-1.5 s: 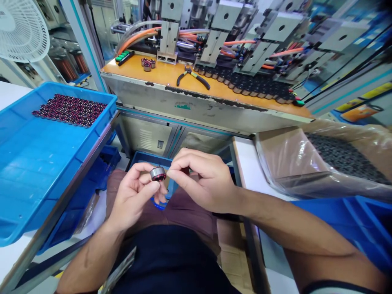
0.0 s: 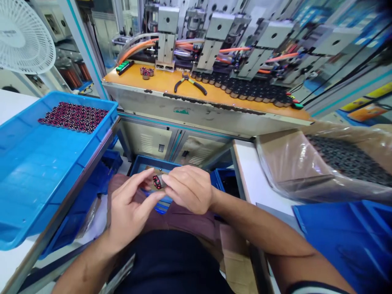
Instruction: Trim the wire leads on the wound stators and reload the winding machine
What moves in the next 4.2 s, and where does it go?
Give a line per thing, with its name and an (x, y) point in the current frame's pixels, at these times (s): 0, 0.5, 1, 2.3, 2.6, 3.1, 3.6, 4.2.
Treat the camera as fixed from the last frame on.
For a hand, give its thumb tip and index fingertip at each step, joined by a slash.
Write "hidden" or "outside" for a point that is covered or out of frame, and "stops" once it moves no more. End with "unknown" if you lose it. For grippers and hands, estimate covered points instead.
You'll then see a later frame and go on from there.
red wire-wound stator: (159, 182) (158, 183) (148, 181) (108, 174) (122, 176) (133, 179) (134, 182) (134, 182)
green and black cutting pliers: (189, 82) (189, 82) (189, 82) (181, 84) (189, 149) (164, 211) (161, 207) (162, 207)
left hand: (158, 195)/(153, 172) (159, 195)/(160, 176) (148, 191)/(148, 177) (107, 183)/(106, 177) (123, 184)/(121, 177) (132, 187)/(133, 182) (134, 192)/(136, 188) (134, 192)/(136, 188)
right hand: (168, 189)/(160, 182) (162, 193)/(161, 193) (190, 169)/(190, 176) (172, 95)/(179, 92) (191, 160)/(182, 145) (172, 227)/(151, 195) (170, 229)/(147, 194) (169, 229)/(148, 198)

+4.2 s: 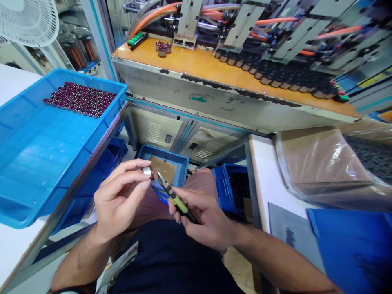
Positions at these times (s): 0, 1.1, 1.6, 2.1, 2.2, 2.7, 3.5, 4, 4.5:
red wire-wound stator: (148, 172) (147, 172) (147, 172) (147, 171) (147, 172) (147, 177) (152, 183) stops
green and black cutting pliers: (178, 201) (177, 203) (179, 205) (178, 206) (179, 207) (180, 200) (186, 214) (181, 212) (183, 213)
left hand: (147, 182)/(151, 179) (147, 182)/(150, 178) (146, 181)/(149, 176) (146, 182)/(149, 177) (146, 182)/(149, 177) (146, 184)/(146, 180) (151, 195)/(134, 176) stops
right hand: (182, 222)/(162, 190) (184, 228)/(163, 195) (184, 232)/(171, 218) (187, 235)/(170, 217) (187, 235)/(171, 219) (183, 223)/(182, 216) (195, 242)/(172, 200) (192, 242)/(166, 213) (190, 244)/(180, 234)

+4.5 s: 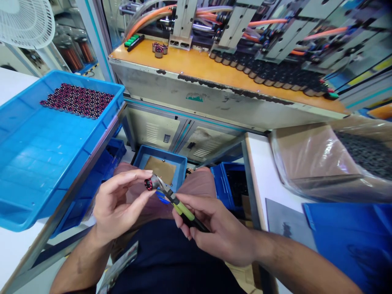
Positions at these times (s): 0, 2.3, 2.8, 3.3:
red wire-wound stator: (151, 183) (83, 99) hidden hidden
green and black cutting pliers: (183, 210) (195, 70) (187, 55) (188, 50)
red wire-wound stator: (159, 51) (159, 51) (149, 47) (119, 58)
left hand: (151, 195)/(134, 176) (95, 103)/(94, 95) (157, 53)/(146, 35) (133, 59)/(112, 34)
right hand: (190, 240)/(180, 231) (192, 70)/(193, 67) (185, 60)/(189, 59) (184, 50)/(188, 47)

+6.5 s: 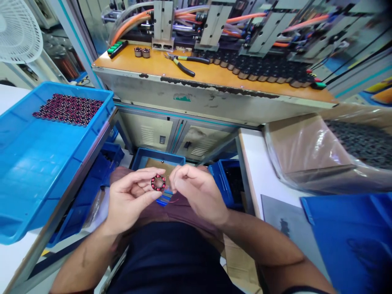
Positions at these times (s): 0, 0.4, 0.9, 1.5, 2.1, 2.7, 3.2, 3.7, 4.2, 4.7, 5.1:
red wire-wound stator: (158, 182) (160, 186) (157, 187) (162, 195) (160, 191) (159, 194) (159, 197) (158, 198) (151, 201) (153, 206) (155, 203)
left hand: (160, 194)/(156, 176) (164, 196)/(162, 179) (161, 197)/(160, 181) (165, 205)/(166, 190) (163, 202)/(163, 185) (162, 208)/(160, 186) (164, 216)/(163, 184) (168, 218)/(165, 190) (153, 226)/(160, 196) (154, 228)/(163, 198) (158, 226)/(163, 195)
right hand: (172, 181)/(175, 189) (167, 179)/(172, 191) (166, 189)/(175, 195) (164, 183)/(164, 171) (164, 180)/(169, 184) (168, 184)/(170, 196) (170, 194)/(173, 202) (168, 194)/(172, 203) (178, 197)/(169, 192) (167, 209)/(166, 209) (168, 206)/(165, 206)

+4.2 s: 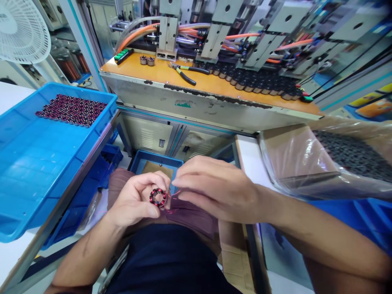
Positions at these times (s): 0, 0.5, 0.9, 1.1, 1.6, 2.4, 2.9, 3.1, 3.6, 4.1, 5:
red wire-wound stator: (158, 198) (160, 202) (162, 200) (164, 197) (168, 188) (154, 189) (153, 193) (158, 200) (150, 190) (146, 175) (153, 174)
left hand: (160, 220)/(166, 194) (162, 222)/(169, 196) (165, 221)/(169, 193) (174, 217)/(171, 191) (169, 202)/(171, 184) (156, 195)/(162, 191) (137, 207)/(147, 187) (156, 199)/(167, 199) (132, 200)/(144, 183) (147, 190)/(136, 180) (142, 182)/(135, 175)
right hand: (183, 195)/(175, 189) (173, 205)/(172, 205) (174, 202)/(171, 203) (177, 194)/(173, 198) (180, 189)/(176, 195) (166, 194)/(161, 200) (171, 195)/(163, 198) (171, 198)/(166, 203) (162, 186)/(162, 192) (159, 167)/(159, 175) (161, 162)/(163, 171)

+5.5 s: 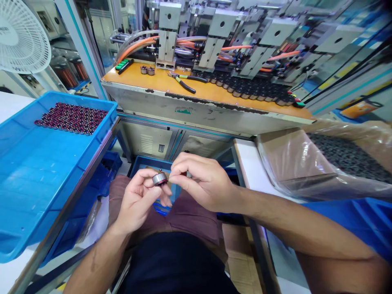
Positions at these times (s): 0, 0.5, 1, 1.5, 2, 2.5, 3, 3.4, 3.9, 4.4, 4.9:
green and black cutting pliers: (186, 81) (186, 81) (186, 81) (186, 81) (186, 81) (186, 81) (186, 81) (177, 77) (194, 122) (190, 202) (189, 201)
red wire-wound stator: (160, 179) (156, 180) (159, 183) (168, 181) (170, 184) (162, 180) (152, 182) (131, 167) (128, 166) (162, 167) (160, 171)
left hand: (160, 189)/(159, 180) (158, 189)/(148, 179) (156, 189)/(151, 180) (171, 194)/(167, 170) (169, 195)/(172, 178) (162, 190)/(171, 179) (152, 191)/(158, 184) (129, 175)/(132, 169) (129, 175)/(129, 168) (163, 176)/(167, 171) (161, 181)/(165, 174)
right hand: (171, 176)/(174, 185) (165, 178)/(170, 188) (161, 191)/(155, 186) (174, 188)/(170, 182) (177, 189)/(176, 192) (204, 173)/(201, 173) (163, 178)/(169, 188) (171, 81)/(177, 73) (196, 135)/(190, 120) (198, 228)/(188, 187) (195, 224)/(184, 187)

